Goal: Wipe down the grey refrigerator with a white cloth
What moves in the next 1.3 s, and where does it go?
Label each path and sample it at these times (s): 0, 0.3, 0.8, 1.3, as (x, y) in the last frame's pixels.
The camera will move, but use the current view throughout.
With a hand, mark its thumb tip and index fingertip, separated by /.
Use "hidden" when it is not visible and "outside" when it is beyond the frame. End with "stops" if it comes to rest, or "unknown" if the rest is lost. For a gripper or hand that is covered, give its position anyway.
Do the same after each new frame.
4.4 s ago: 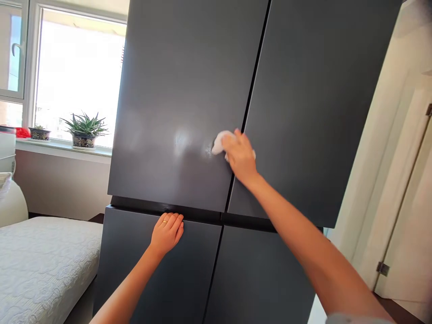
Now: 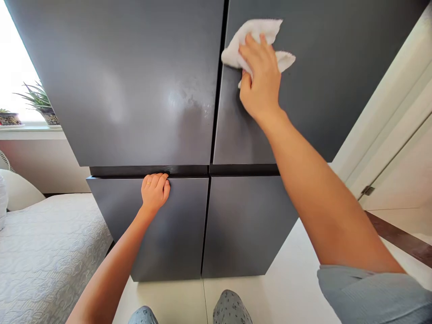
white cloth: (257, 45) (225, 146) (311, 137) (289, 62)
right hand: (247, 68)/(237, 45) (226, 160)/(208, 149) (299, 148)/(312, 127) (278, 87)/(271, 61)

